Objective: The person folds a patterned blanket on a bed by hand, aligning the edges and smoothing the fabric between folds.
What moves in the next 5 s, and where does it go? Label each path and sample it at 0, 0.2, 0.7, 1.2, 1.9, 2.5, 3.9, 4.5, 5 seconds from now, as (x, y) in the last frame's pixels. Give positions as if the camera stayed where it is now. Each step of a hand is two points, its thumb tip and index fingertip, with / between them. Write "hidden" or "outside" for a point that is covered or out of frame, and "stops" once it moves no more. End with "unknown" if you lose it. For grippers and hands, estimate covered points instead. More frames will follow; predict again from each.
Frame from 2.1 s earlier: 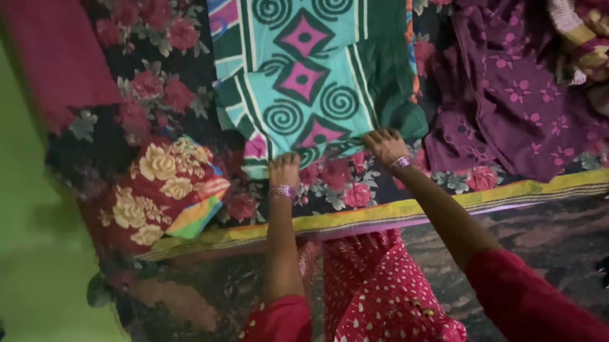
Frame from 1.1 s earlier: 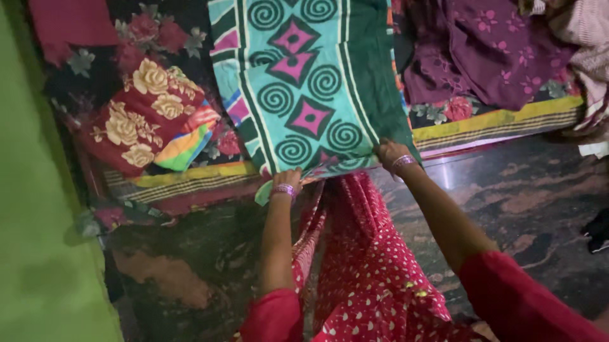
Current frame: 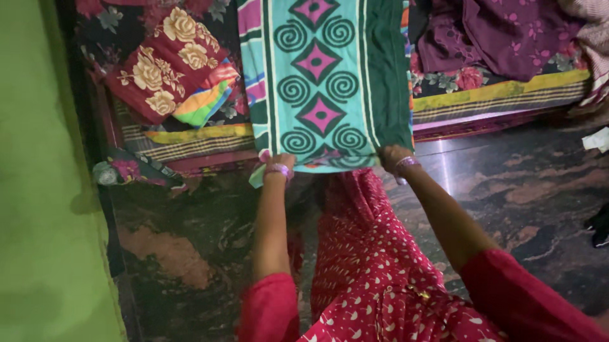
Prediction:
turquoise patterned blanket: (325, 85) (323, 76) (327, 87) (328, 86) (332, 95) (333, 98) (333, 110) stops
left hand: (289, 171)/(291, 165) (286, 152)/(287, 145) (287, 123)/(288, 123) (298, 120)/(298, 109) (299, 163)/(303, 141) (316, 158)/(313, 148) (295, 148)/(295, 123) (305, 161)/(289, 129) (297, 147)/(284, 128)
right hand: (383, 159)/(382, 158) (381, 141)/(383, 141) (386, 114)/(380, 110) (384, 112)/(375, 99) (374, 139)/(365, 122) (358, 157)/(353, 142) (356, 158)/(347, 119) (351, 156)/(348, 117) (353, 143)/(360, 124)

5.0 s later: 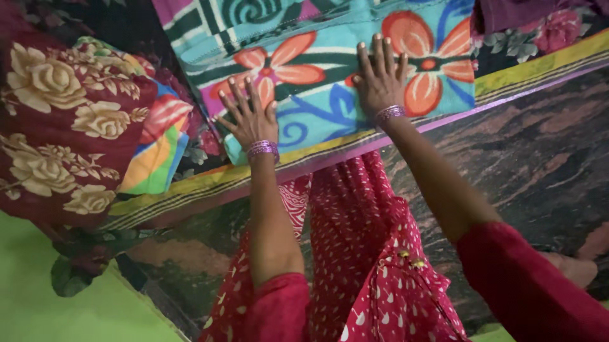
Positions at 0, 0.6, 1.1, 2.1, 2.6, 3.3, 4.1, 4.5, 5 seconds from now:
left hand: (274, 100)/(247, 76) (309, 96)/(281, 72) (292, 87)/(264, 68) (238, 110)/(208, 106) (315, 121)/(300, 97) (230, 158)/(226, 160) (212, 153)/(200, 147) (287, 103)/(259, 83) (232, 119)/(195, 118)
right hand: (355, 78)/(363, 43) (341, 83)/(343, 49) (370, 62)/(378, 29) (415, 53)/(437, 23) (312, 113)/(311, 82) (324, 138)/(316, 109) (316, 137)/(307, 110) (316, 113)/(312, 82) (386, 60)/(388, 26)

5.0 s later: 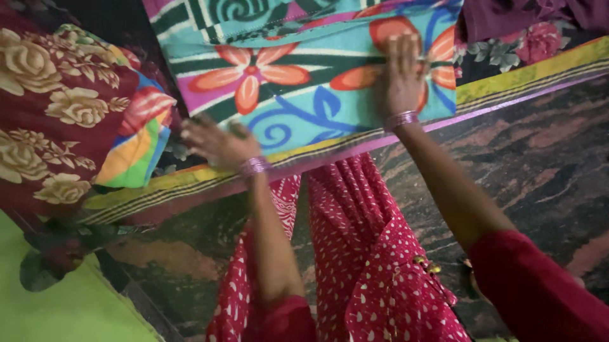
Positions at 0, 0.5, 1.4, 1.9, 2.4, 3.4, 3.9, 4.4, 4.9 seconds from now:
left hand: (235, 118)/(198, 116) (302, 91)/(286, 62) (315, 79)/(303, 51) (332, 75)/(332, 44) (279, 75)/(261, 47) (263, 80)/(248, 56) (284, 111)/(265, 86) (292, 141)/(285, 109) (277, 141)/(274, 105)
right hand: (387, 68)/(391, 35) (349, 75)/(349, 40) (353, 71)/(350, 39) (343, 71)/(342, 36) (395, 43)/(402, 8) (393, 50)/(400, 19) (372, 85)/(374, 55) (359, 123)/(350, 91) (362, 117)/(352, 91)

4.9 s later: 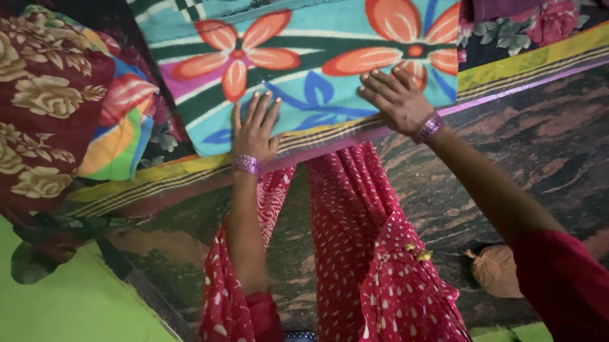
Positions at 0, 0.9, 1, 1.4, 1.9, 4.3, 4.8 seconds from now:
turquoise patterned blanket: (300, 59) (307, 48) (308, 50) (304, 39) (301, 28) outside outside
left hand: (280, 136)/(278, 100) (281, 73)/(273, 67) (284, 75)/(274, 71) (283, 79)/(275, 70) (267, 51)/(260, 43) outside outside
right hand: (369, 114)/(359, 87) (377, 60)/(383, 52) (378, 63)/(383, 56) (380, 66)/(384, 55) (378, 41)/(381, 24) unknown

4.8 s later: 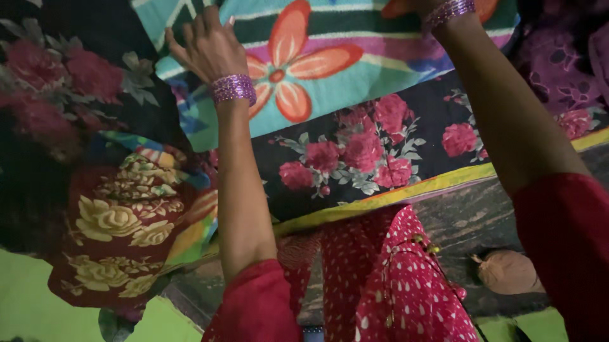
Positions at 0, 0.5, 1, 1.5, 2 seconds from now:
turquoise patterned blanket: (324, 49) (314, 63) stops
left hand: (227, 18)/(215, 11) (299, 53)/(278, 19) (323, 65)/(304, 32) (305, 70)/(280, 42) (268, 95)/(237, 69)

